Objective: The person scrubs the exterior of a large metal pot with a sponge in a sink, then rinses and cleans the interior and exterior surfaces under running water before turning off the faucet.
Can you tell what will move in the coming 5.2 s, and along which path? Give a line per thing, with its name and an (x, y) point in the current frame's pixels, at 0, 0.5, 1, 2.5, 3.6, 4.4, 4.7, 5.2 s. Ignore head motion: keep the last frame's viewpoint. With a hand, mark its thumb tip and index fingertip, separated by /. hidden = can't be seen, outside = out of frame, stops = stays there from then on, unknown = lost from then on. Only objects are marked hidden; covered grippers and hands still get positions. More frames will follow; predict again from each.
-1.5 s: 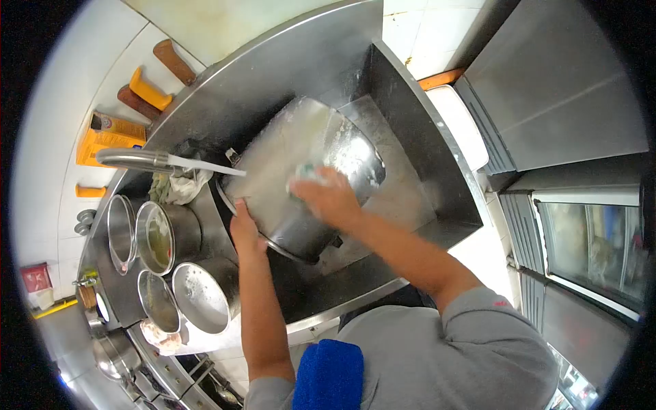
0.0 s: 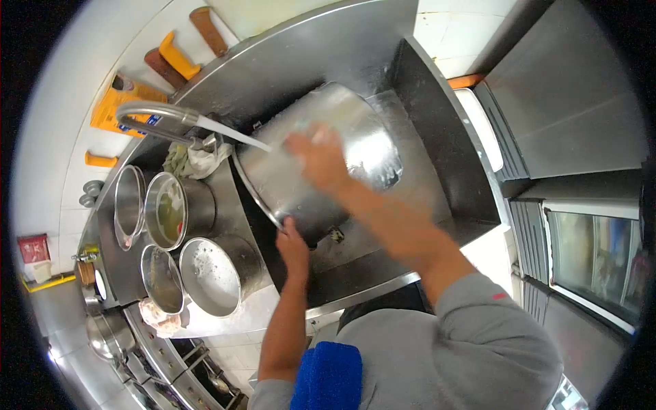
soapy green scouring sponge: (305, 143) (323, 100) (349, 85) (391, 123) (357, 76) (371, 96) (377, 136) (360, 158)
left hand: (289, 218)/(295, 222) (238, 146)/(242, 156) (240, 146)/(229, 143) (241, 137)/(238, 148) (237, 125)/(231, 143) (235, 124)/(230, 138) stops
right hand: (299, 153)/(291, 142) (316, 117)/(310, 105) (341, 97)/(340, 85) (382, 132)/(384, 121) (347, 79)/(349, 75) (361, 102)/(363, 94) (373, 150)/(368, 140) (355, 172)/(353, 162)

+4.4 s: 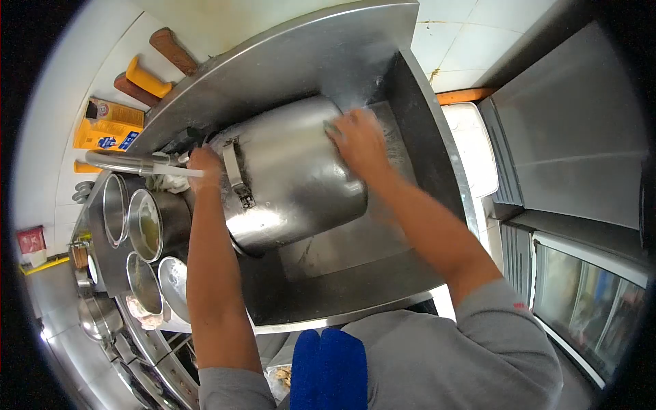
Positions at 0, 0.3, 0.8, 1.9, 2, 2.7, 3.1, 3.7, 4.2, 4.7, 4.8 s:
large steel stockpot: (287, 174) (287, 175) (284, 173) (292, 185) (294, 186) (302, 189) (296, 189) stops
soapy green scouring sponge: (343, 126) (344, 173) (324, 196) (351, 160) (357, 125) (281, 174) (316, 114) (295, 164) (273, 175) (282, 124) (267, 195)
left hand: (207, 144)/(204, 157) (210, 144)/(204, 155) (209, 141)/(204, 150) (228, 204)/(237, 201) (229, 204)/(238, 201) (241, 227)/(241, 223) (250, 240)/(261, 240) (209, 178)/(215, 185) (214, 172)/(209, 178) (257, 252)/(263, 250) (259, 255)/(268, 254)
right hand: (332, 133)/(335, 124) (339, 188)/(333, 178) (317, 210)/(316, 200) (338, 176)/(336, 164) (337, 143)/(336, 131) (276, 189)/(269, 176) (304, 137)/(300, 126) (295, 186)/(286, 171) (268, 190)/(260, 181) (275, 146)/(273, 137) (261, 214)/(254, 204)

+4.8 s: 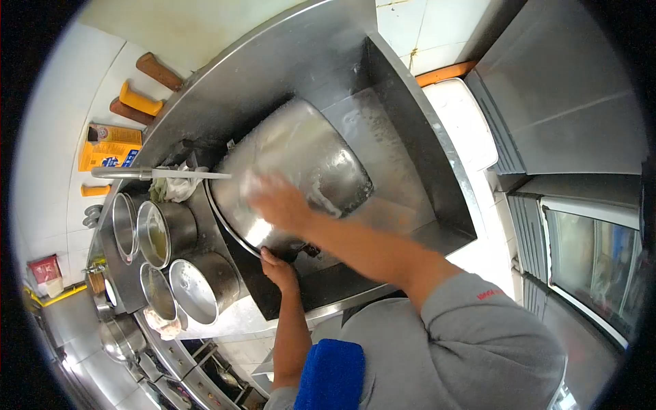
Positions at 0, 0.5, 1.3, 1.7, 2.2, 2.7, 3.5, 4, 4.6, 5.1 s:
large steel stockpot: (287, 177) (297, 175) (284, 172) (286, 175) (294, 198) (292, 202) (290, 206) (290, 180) stops
soapy green scouring sponge: (258, 187) (276, 155) (304, 99) (293, 95) (328, 126) (324, 141) (339, 189) (298, 175) (321, 109) (339, 119)
left hand: (261, 247)/(270, 247) (218, 192)/(232, 198) (209, 176)/(212, 185) (269, 246)/(269, 244) (217, 197)/(224, 204) (218, 194)/(225, 200) (258, 258)/(267, 259) (223, 199)/(238, 198) (219, 200)/(228, 201) (219, 200)/(225, 203)
right hand: (255, 205)/(248, 197) (274, 172)/(264, 165) (299, 103)/(297, 95) (289, 99)/(291, 95) (325, 135)/(320, 122) (322, 157)/(315, 143) (341, 196)/(330, 185) (295, 193)/(290, 184) (315, 133)/(314, 122) (336, 134)/(331, 121)

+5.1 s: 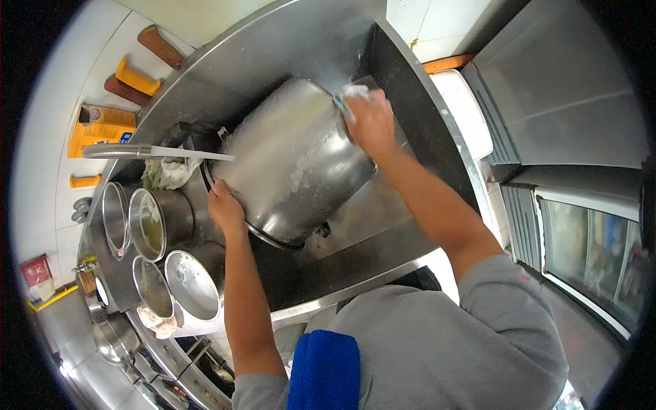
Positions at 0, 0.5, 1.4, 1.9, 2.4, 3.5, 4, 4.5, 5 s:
soapy green scouring sponge: (352, 99) (296, 183) (277, 192) (286, 205) (330, 93) (338, 98) (358, 129) (284, 78) (366, 139)
left hand: (220, 183)/(226, 188) (217, 182)/(227, 183) (218, 182)/(229, 182) (219, 176)/(228, 176) (280, 229)/(277, 224) (212, 161)/(221, 165) (210, 157)/(201, 161) (294, 243)/(296, 247) (219, 175)/(230, 185)
right hand: (347, 115)/(343, 102) (297, 197)/(296, 192) (274, 203)/(272, 192) (286, 206)/(284, 197) (324, 98)/(328, 88) (326, 106)/(328, 93) (350, 138)/(349, 124) (280, 86)/(281, 80) (357, 152)/(360, 139)

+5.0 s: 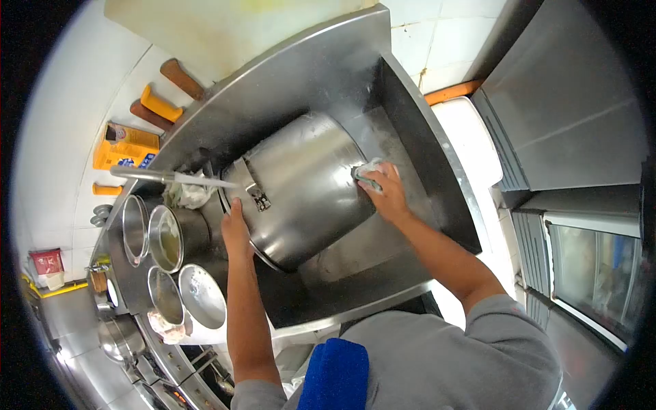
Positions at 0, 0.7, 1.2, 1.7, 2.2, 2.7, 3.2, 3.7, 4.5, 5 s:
large steel stockpot: (297, 190) (295, 188) (295, 186) (286, 192) (299, 209) (300, 195) (300, 195) (300, 195) (312, 196) (303, 187)
soapy green scouring sponge: (369, 174) (312, 117) (321, 141) (318, 134) (332, 154) (323, 117) (325, 114) (335, 133) (313, 181) (291, 190)
left hand: (234, 202)/(245, 211) (221, 173)/(220, 177) (225, 169)/(221, 173) (229, 208)/(228, 209) (261, 250)/(275, 257) (243, 216)/(257, 217) (243, 217)/(247, 214) (237, 211)/(237, 209) (284, 246)/(287, 242) (232, 196)/(241, 195)
right hand: (360, 186)/(363, 174) (308, 123)/(308, 116) (316, 153)/(312, 143) (312, 142)/(312, 133) (329, 164)/(324, 152) (312, 131)/(311, 122) (316, 121)/(317, 114) (325, 143)/(325, 132) (311, 194)/(302, 183) (289, 203)/(282, 193)

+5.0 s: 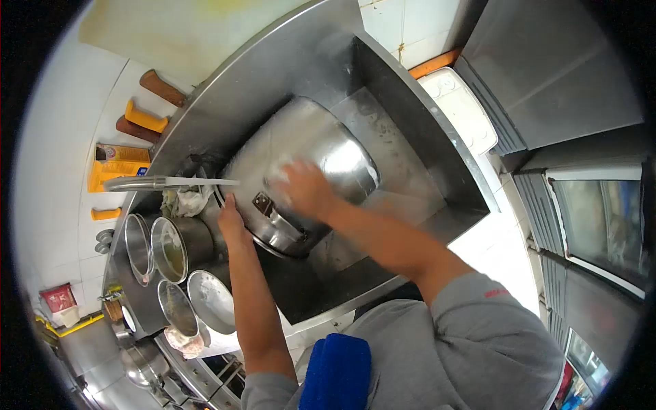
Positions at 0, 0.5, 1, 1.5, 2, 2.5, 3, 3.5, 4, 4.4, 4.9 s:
soapy green scouring sponge: (284, 176) (274, 130) (274, 132) (274, 151) (269, 169) (276, 160) (273, 181) (277, 186) (287, 147) (316, 104) (304, 93)
left hand: (227, 194)/(236, 193) (285, 251)/(286, 253) (237, 198)/(247, 201) (231, 181)/(239, 181) (229, 166)/(232, 166) (294, 239)/(301, 243) (233, 192)/(244, 187) (225, 176)/(234, 177) (273, 237)/(281, 240) (232, 189)/(242, 195) (218, 173)/(220, 179)
right hand: (284, 190)/(275, 181) (268, 143)/(269, 135) (272, 144)/(269, 134) (268, 149)/(274, 141) (266, 175)/(264, 167) (269, 169)/(266, 162) (273, 186)/(267, 179) (273, 198)/(270, 191) (277, 151)/(279, 147) (307, 116)/(306, 110) (301, 99)/(303, 92)

